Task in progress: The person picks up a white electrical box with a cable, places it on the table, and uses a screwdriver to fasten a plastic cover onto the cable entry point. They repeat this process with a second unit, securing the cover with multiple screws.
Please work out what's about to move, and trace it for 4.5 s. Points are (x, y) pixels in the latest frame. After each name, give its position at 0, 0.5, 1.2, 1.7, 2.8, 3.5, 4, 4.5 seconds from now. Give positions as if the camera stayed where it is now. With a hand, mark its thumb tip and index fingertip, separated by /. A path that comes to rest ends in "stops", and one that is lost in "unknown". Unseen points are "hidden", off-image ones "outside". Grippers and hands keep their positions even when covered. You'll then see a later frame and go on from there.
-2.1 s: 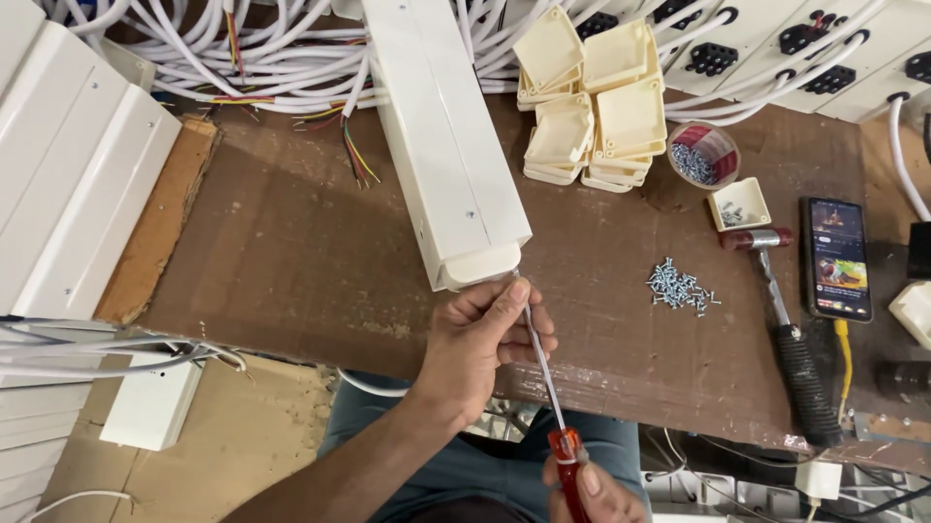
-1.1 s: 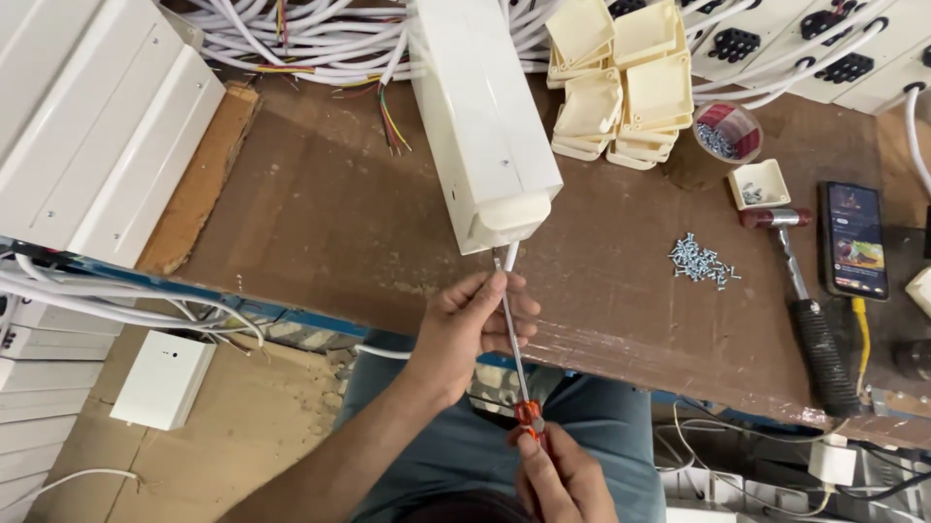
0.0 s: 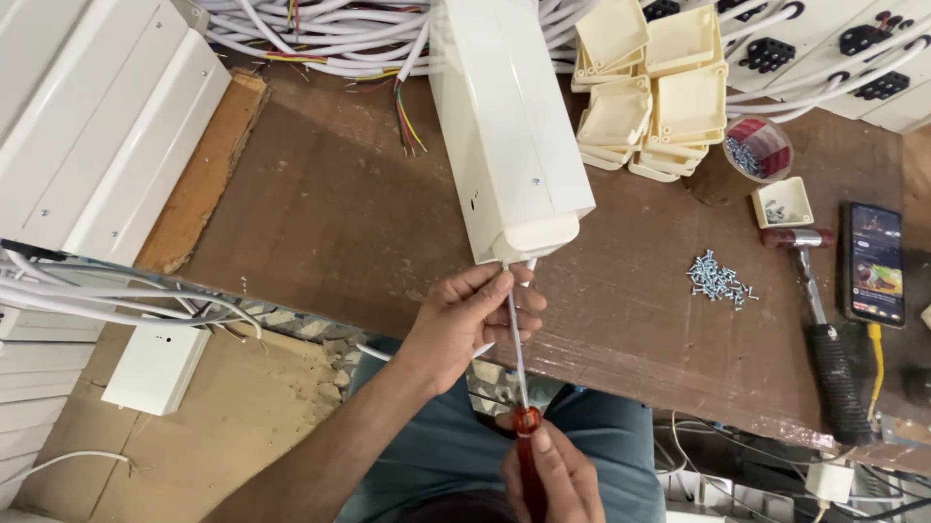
red-handled screwdriver: (525, 411) (545, 412) (542, 400) (535, 397) (528, 397) (621, 307) stops
left hand: (501, 275)/(527, 278) (513, 302)/(535, 310) (510, 286)/(532, 290) (507, 282)/(528, 290) (509, 291)/(526, 296) (513, 294)/(505, 284) (507, 296)/(496, 294) (501, 298)/(494, 293)
right hand: (544, 434)/(507, 418) (572, 425)/(522, 428) (548, 422)/(548, 396) (557, 414)/(525, 397) (564, 417)/(518, 425) (573, 311)/(574, 287) (541, 220)/(515, 236) (541, 217)/(512, 229)

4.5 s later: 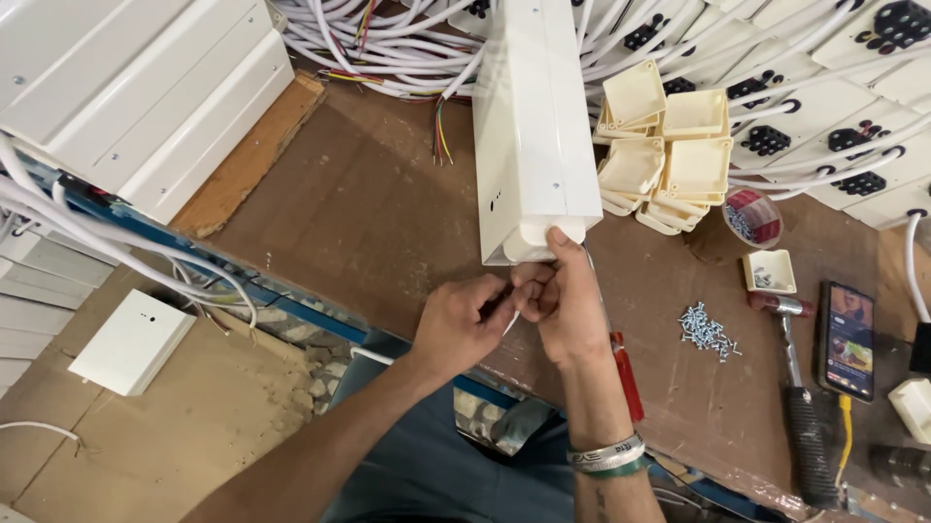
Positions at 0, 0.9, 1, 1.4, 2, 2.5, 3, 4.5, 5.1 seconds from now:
small green-handled screwdriver: hidden (385, 254) (385, 254) (385, 254) (488, 348) (581, 434) (855, 332) (855, 262) (855, 262)
left hand: (512, 303)/(505, 298) (544, 285)/(546, 272) (538, 288)/(541, 269) (524, 288)/(528, 279) (453, 300)/(440, 250) (544, 442)/(557, 413) (622, 396)/(619, 388) (521, 336)/(511, 301) (526, 330)/(516, 307)
right hand: (562, 231)/(532, 241) (577, 309)/(575, 321) (568, 317)/(569, 319) (545, 323)/(545, 319) (559, 334)/(561, 326) (566, 433)/(547, 417) (817, 344)/(849, 328) (748, 294)/(793, 281) (821, 310)/(861, 311)

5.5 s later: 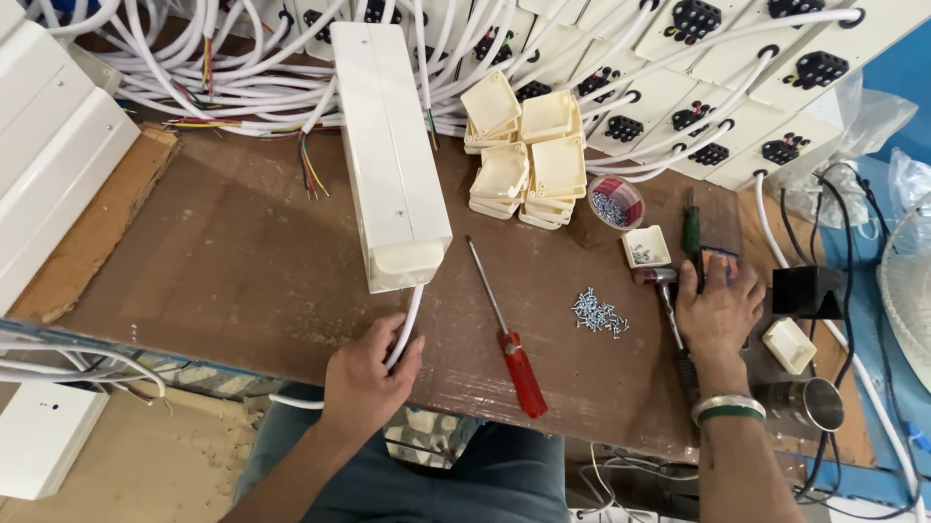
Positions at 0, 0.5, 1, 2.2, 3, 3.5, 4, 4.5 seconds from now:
white electrical box with cable and cream cover: (390, 154) (390, 154) (390, 154) outside outside outside outside outside
left hand: (420, 342)/(406, 324) (423, 342)/(409, 330) (415, 319)/(427, 313) outside outside outside outside outside
right hand: (686, 269)/(712, 262) (619, 290)/(649, 274) (492, 351)/(502, 332) (209, 484)/(175, 476) (408, 393)/(401, 409) (374, 401)/(374, 416) (380, 406)/(375, 415) (393, 415)/(379, 425)

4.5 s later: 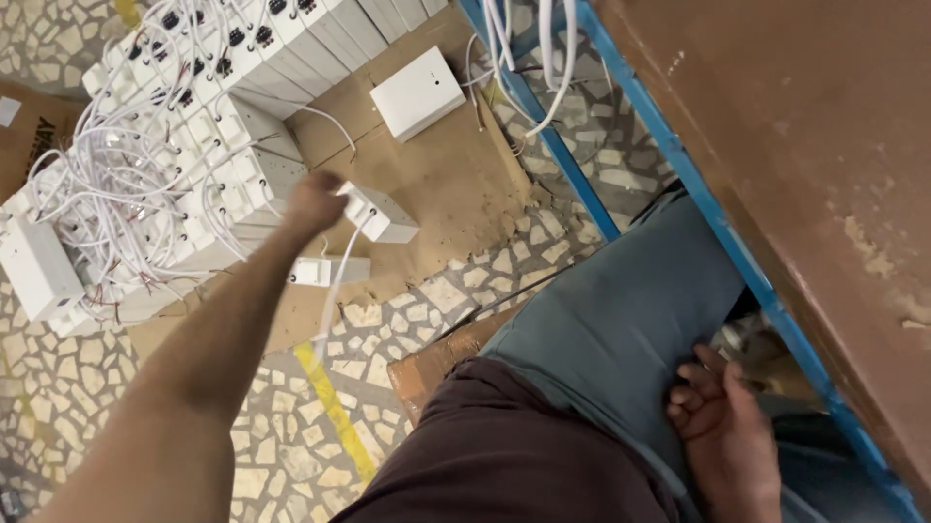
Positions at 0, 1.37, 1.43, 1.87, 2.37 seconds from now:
left hand: (348, 202)/(343, 186) (765, 404)/(742, 397) (768, 421)/(736, 416) (790, 450)/(774, 433) (760, 459)/(750, 441)

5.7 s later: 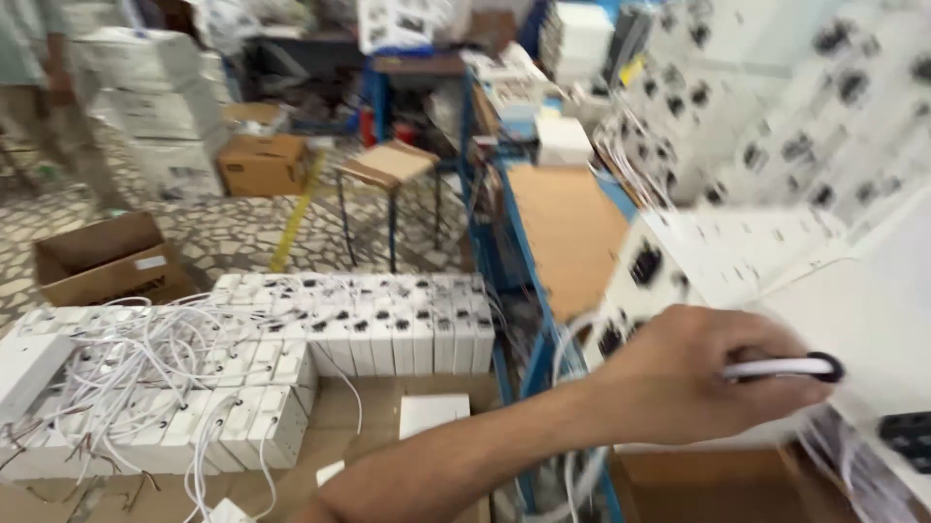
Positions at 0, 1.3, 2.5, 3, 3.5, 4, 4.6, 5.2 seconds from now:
white electrical box with cable and black terminal block: (851, 320) outside outside outside outside outside outside outside
left hand: (800, 398)/(781, 386) outside unknown
right hand: outside/(930, 330) outside unknown

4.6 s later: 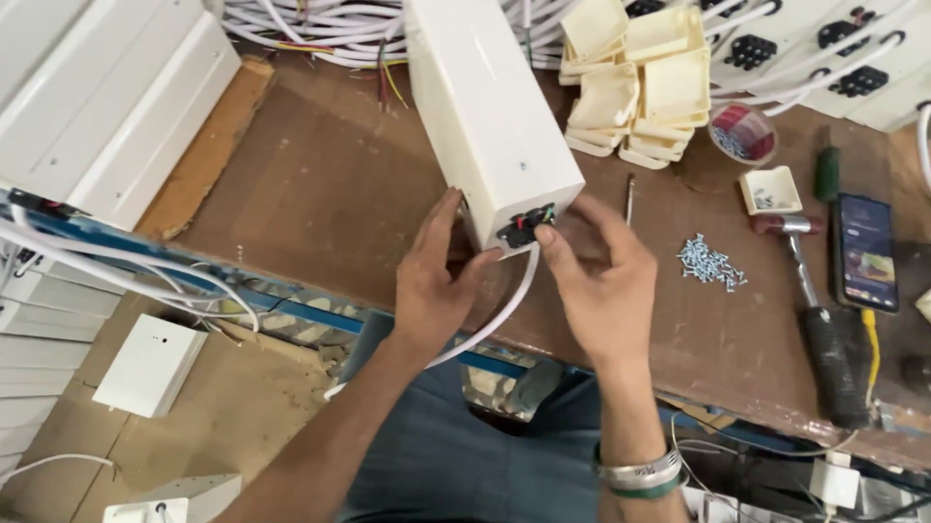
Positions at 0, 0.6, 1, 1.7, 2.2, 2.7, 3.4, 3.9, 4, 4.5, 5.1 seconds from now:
red-handled screwdriver: (628, 218) (628, 218) (628, 218) (628, 218) (628, 218) (628, 218) (628, 218) (628, 218) (628, 218) (617, 280) (605, 287)
white electrical box with cable and black terminal block: (487, 116) (505, 131) stops
cream square plastic cover: (605, 96) (605, 96) (609, 95) (586, 339) (588, 280) (596, 288) (573, 308) (570, 306) (570, 306) (566, 308) (557, 305)
left hand: (499, 253)/(453, 190) (501, 261)/(471, 217) (499, 256)/(469, 222) (523, 306)/(510, 279) (611, 297)/(619, 281) (620, 311)/(622, 269) (606, 305)/(604, 299) (604, 299)/(618, 285) (605, 303)/(618, 289) (596, 293)/(603, 290) (582, 285)/(587, 283)
right hand: (543, 234)/(569, 197) (603, 258)/(619, 238) (613, 141)/(623, 105) (626, 373)/(601, 381) (626, 347)/(642, 333) (681, 271)/(695, 267) (659, 294)/(664, 293) (626, 293)/(615, 311) (626, 297)/(613, 310) (611, 302)/(625, 290) (602, 304)/(616, 289)

